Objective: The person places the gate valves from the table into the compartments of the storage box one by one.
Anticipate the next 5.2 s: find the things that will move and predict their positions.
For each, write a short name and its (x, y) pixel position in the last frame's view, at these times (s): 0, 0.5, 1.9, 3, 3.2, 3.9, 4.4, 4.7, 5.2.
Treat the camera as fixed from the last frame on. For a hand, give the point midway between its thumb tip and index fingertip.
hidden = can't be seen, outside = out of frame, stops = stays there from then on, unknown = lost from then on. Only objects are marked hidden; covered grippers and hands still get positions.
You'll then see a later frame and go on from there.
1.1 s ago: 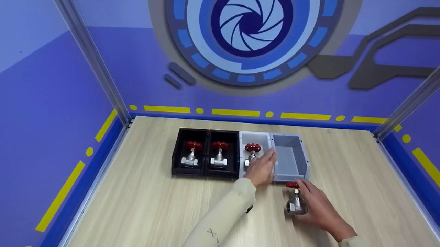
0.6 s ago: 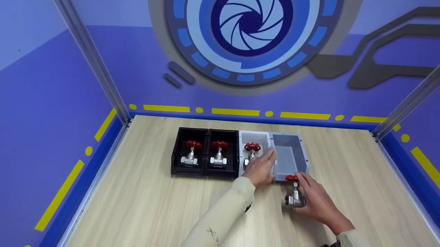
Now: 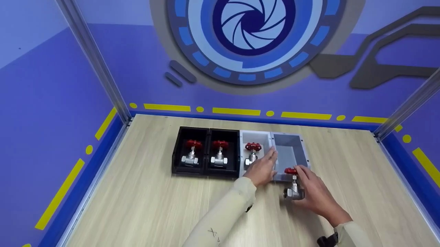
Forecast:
metal gate valve with red handwheel: (294, 186) (293, 177) (291, 165) (287, 160) (287, 159) (283, 158) stops
right hand: (295, 185) (295, 178) (292, 165) (289, 161) (289, 159) (287, 158) stops

